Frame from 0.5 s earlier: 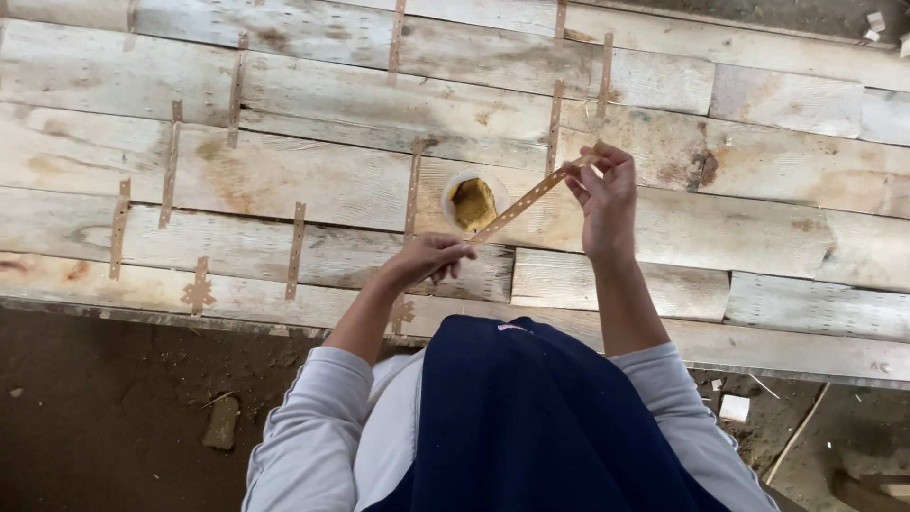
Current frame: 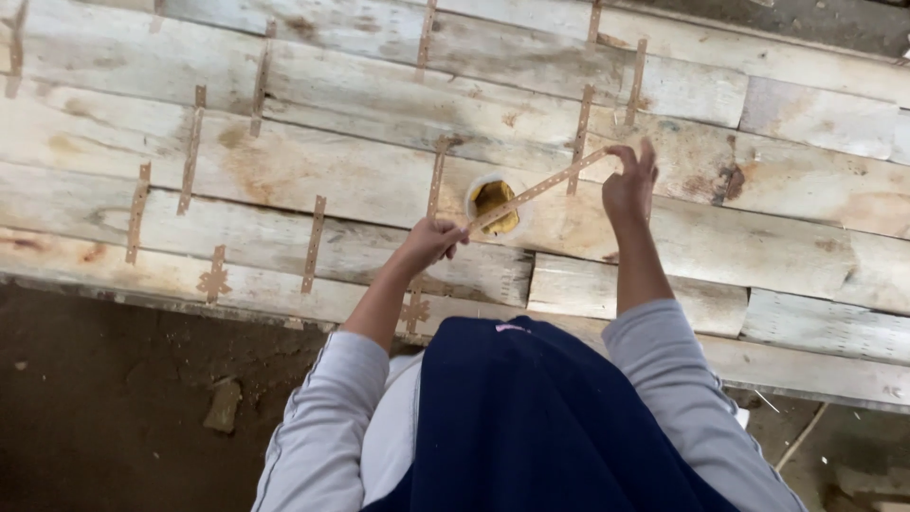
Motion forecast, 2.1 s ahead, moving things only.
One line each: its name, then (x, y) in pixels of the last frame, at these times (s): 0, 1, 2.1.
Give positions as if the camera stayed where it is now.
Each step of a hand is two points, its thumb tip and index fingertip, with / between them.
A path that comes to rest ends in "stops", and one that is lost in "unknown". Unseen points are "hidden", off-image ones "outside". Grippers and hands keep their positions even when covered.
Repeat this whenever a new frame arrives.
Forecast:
perforated brown paper tape strip: (540, 188) (463, 208) (563, 269)
left hand: (466, 231)/(466, 243) (449, 193)/(452, 208) (549, 298)/(563, 277)
right hand: (617, 180)/(609, 155) (485, 246)/(477, 201) (562, 266)/(559, 253)

